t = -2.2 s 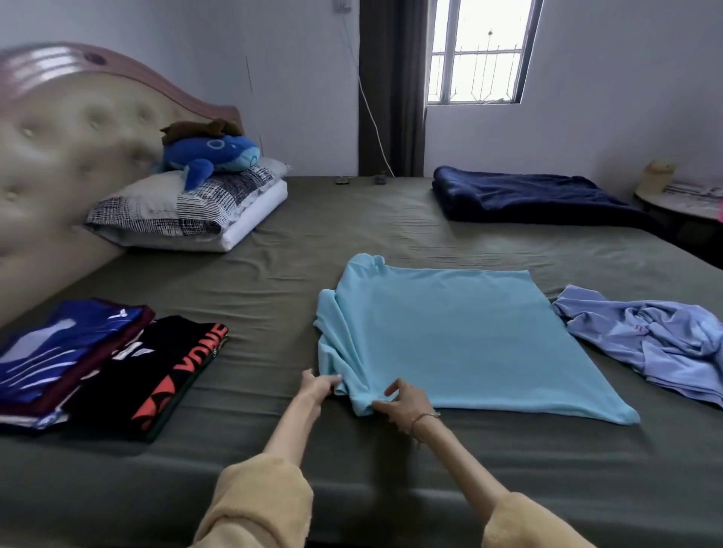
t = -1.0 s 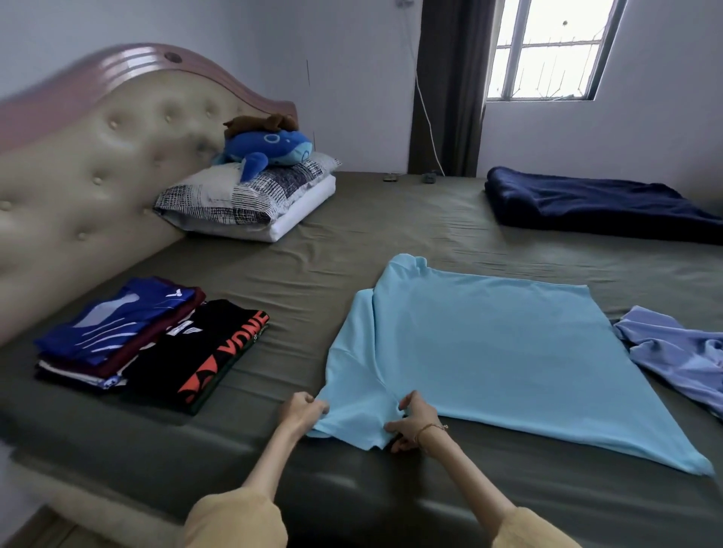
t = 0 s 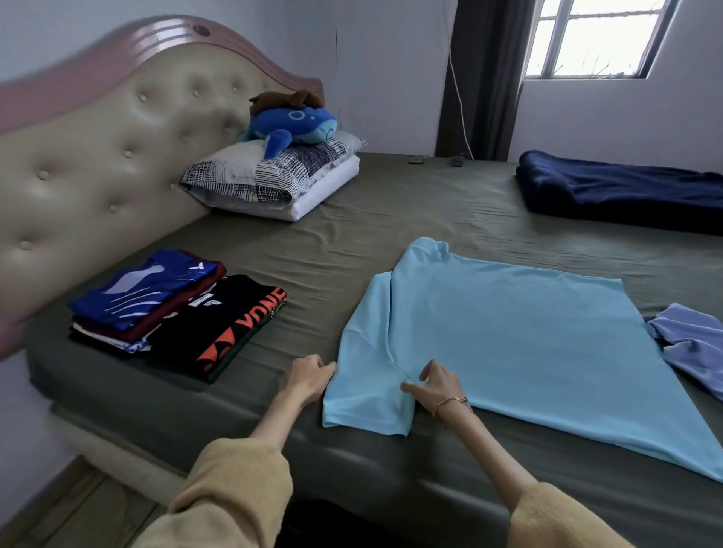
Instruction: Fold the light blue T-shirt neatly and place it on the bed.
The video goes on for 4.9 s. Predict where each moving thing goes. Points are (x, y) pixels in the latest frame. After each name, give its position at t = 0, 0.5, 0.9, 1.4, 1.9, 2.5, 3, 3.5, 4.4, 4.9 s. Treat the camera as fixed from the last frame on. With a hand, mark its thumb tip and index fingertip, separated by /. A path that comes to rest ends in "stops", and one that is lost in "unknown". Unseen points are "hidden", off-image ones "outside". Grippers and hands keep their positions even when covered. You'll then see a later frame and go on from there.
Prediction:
light blue T-shirt: (514, 339) (504, 335) (497, 325) (495, 325) (492, 329) (481, 331) (478, 325) (480, 337) (461, 302) (449, 292)
left hand: (335, 361)/(327, 376) (343, 335)/(344, 342) (369, 293)/(371, 307) (358, 285)/(349, 298) (338, 298)/(338, 306) (336, 303)/(339, 307) (337, 301)/(332, 304) (380, 278)/(384, 276) (387, 258)/(387, 268) (387, 254)/(384, 261)
right hand: (403, 384)/(421, 377) (397, 366)/(398, 368) (396, 360)/(404, 361) (394, 357)/(404, 358) (373, 350)/(386, 351) (331, 394)/(339, 392) (348, 356)/(344, 361) (404, 282)/(404, 278) (416, 234)/(435, 252) (415, 235)/(416, 237)

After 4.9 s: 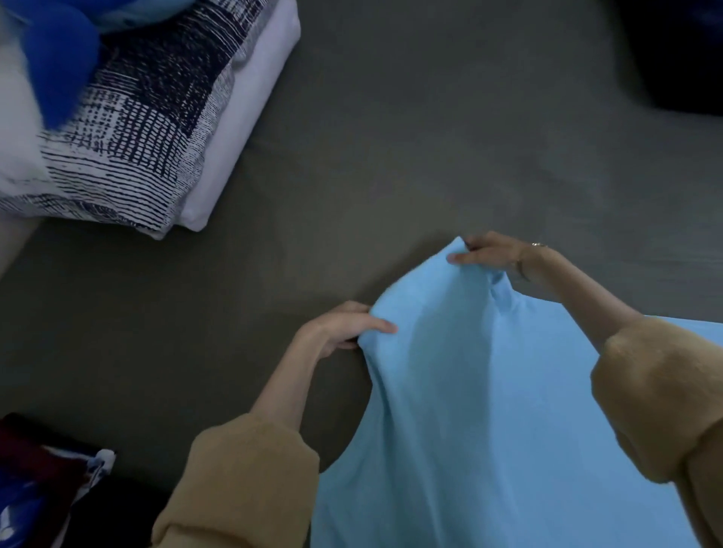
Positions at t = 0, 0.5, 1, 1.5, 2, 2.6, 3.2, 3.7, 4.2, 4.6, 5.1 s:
light blue T-shirt: (542, 458) (543, 456) (556, 458) (553, 451) (563, 453) (584, 475) (559, 469) (559, 471) (581, 545) outside outside
left hand: (396, 328)/(390, 322) (382, 331)/(396, 336) (370, 337)/(386, 339) (371, 336)/(380, 340) (375, 330)/(384, 336) (372, 335)/(377, 337) (366, 346)/(371, 341) (366, 341)/(361, 333) (319, 399)/(312, 411) (315, 537)/outside (308, 535)/outside
right hand: (446, 261)/(449, 265) (470, 276)/(470, 265) (476, 260)/(485, 253) (474, 230)/(483, 227) (502, 255)/(522, 268) (482, 293)/(480, 291) (331, 473)/(329, 459) (310, 493)/(289, 507) outside outside outside

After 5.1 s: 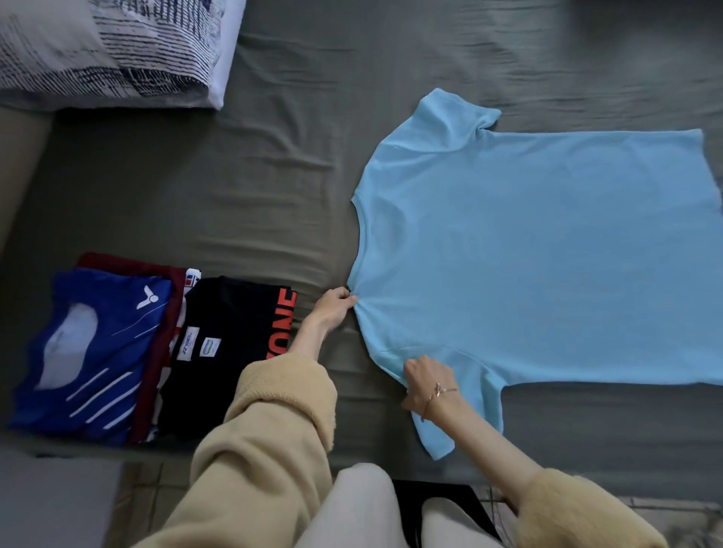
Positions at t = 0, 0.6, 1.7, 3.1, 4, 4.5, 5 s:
light blue T-shirt: (542, 254) (541, 256) (545, 250) (511, 260) (507, 264) (522, 255) (522, 255)
left hand: (355, 298)/(358, 307) (345, 299)/(350, 308) (377, 376)/(381, 383) (436, 102)/(421, 116) (430, 92)/(429, 104) (443, 186)/(437, 162) (469, 294)/(468, 269)
right hand: (416, 390)/(413, 381) (417, 418)/(425, 433) (517, 429)/(518, 421) (487, 113)/(492, 127) (562, 115)/(569, 132) (585, 210)/(569, 193) (603, 315)/(607, 269)

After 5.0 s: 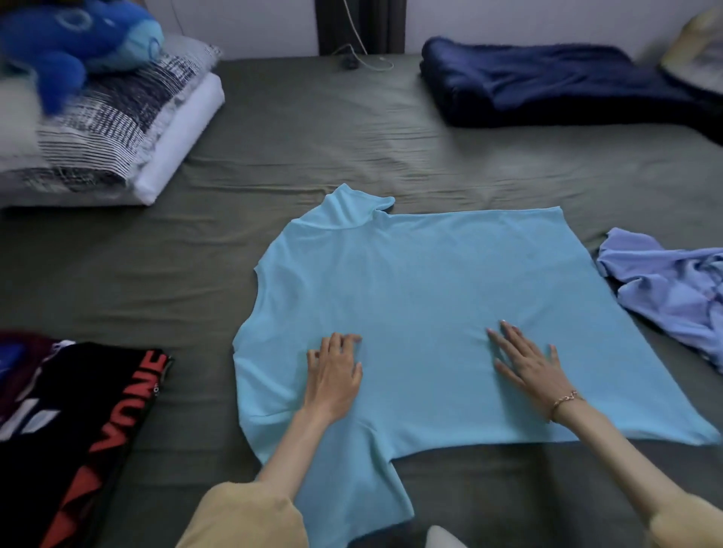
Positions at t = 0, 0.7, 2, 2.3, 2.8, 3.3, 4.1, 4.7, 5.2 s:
light blue T-shirt: (446, 325) (447, 308) (421, 284) (419, 285) (420, 283) (418, 281) (440, 326) (442, 336) (459, 344)
left hand: (360, 353)/(360, 328) (402, 472)/(396, 420) (355, 289)/(355, 268) (429, 304)/(425, 282) (460, 361)/(445, 311) (373, 354)/(408, 305) (379, 453)/(426, 394) (405, 441)/(430, 398) (370, 454)/(399, 442)
right hand: (490, 362)/(498, 320) (594, 467)/(565, 416) (559, 283)/(552, 277) (577, 292)/(569, 272) (564, 345)/(552, 297) (610, 339)/(589, 302) (677, 431)/(667, 384) (626, 419)/(613, 377) (516, 413)/(497, 372)

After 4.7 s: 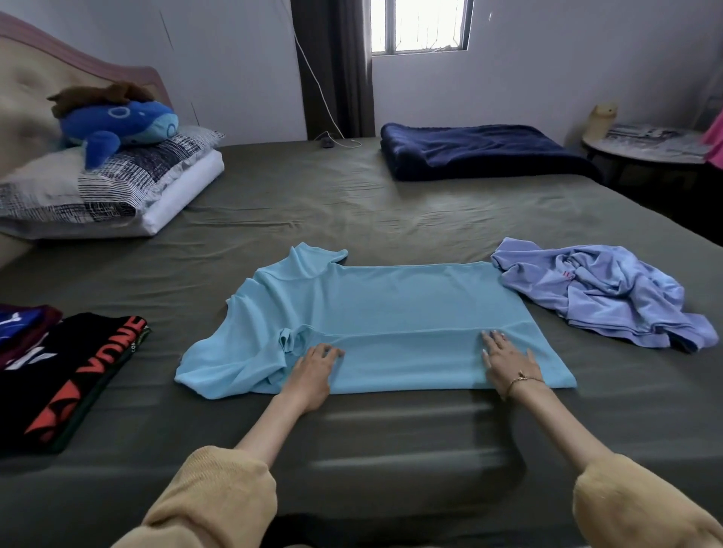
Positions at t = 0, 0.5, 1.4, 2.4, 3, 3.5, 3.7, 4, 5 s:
light blue T-shirt: (378, 328) (384, 328) (367, 327) (362, 323) (367, 325) (377, 322) (380, 323) (373, 322) (378, 328)
left hand: (317, 369)/(342, 342) (284, 368)/(308, 362) (207, 368)/(210, 370) (193, 364)/(195, 372) (187, 366)/(191, 371) (249, 332)/(245, 329) (235, 325)/(233, 327) (251, 323)/(247, 313) (277, 394)/(287, 344)
right hand: (487, 350)/(482, 325) (406, 350)/(395, 324) (262, 324)/(268, 321) (265, 313)/(277, 316) (308, 345)/(269, 321) (324, 347)/(307, 337) (326, 342)/(312, 336) (319, 343)/(306, 329) (421, 392)/(405, 343)

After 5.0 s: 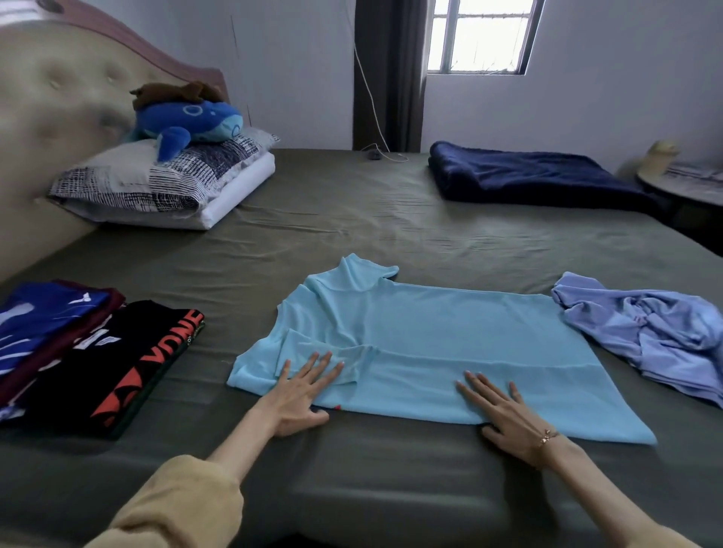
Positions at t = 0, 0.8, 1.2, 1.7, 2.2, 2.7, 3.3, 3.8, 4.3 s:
light blue T-shirt: (435, 353) (431, 361) (431, 364) (431, 364) (427, 368) (433, 378) (427, 382) stops
left hand: (328, 408)/(342, 358) (259, 420)/(305, 371) (286, 403)/(304, 369) (357, 334)/(367, 322) (378, 299)/(392, 278) (350, 329)/(355, 323) (335, 343)/(343, 344) (373, 337)/(371, 331) (414, 363)/(412, 333)
right hand: (481, 429)/(466, 373) (562, 449)/(524, 385) (561, 443)/(527, 387) (532, 353)/(518, 342) (522, 310)/(511, 294) (574, 351)/(561, 349) (611, 392)/(596, 386) (539, 362)/(528, 350) (512, 370)/(522, 344)

